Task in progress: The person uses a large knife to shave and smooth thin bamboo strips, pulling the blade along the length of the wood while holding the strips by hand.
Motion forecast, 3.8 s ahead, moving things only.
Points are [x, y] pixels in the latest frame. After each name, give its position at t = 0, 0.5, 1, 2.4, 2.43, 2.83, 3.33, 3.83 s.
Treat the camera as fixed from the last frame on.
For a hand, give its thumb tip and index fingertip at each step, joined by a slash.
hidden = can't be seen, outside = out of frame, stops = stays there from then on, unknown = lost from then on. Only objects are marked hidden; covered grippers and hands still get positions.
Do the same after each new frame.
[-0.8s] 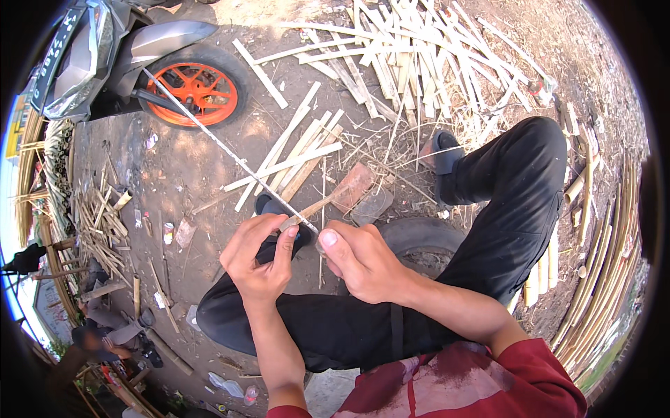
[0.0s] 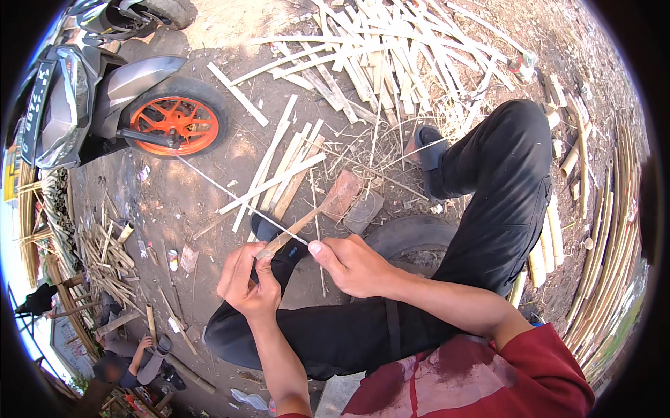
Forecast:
large knife: [249, 206] [280, 209] [300, 203] [278, 221] [277, 222] [308, 211] [323, 213] [337, 211]
thin bamboo strip: [293, 229] [287, 231] [281, 234] [271, 234] [271, 235] [276, 240] [276, 232] [270, 230]
left hand: [267, 247]/[259, 243] [261, 249]/[254, 244] [258, 249]/[252, 243] [220, 260]/[216, 257] [220, 261]/[216, 257] [227, 264]/[225, 261] [222, 258]/[218, 254] [218, 256]/[214, 251]
right hand: [312, 246]/[329, 266] [328, 240]/[347, 259] [340, 229]/[359, 248] [327, 235]/[346, 247] [327, 237]/[346, 249] [340, 229]/[359, 246] [342, 224]/[359, 236] [356, 219]/[372, 230]

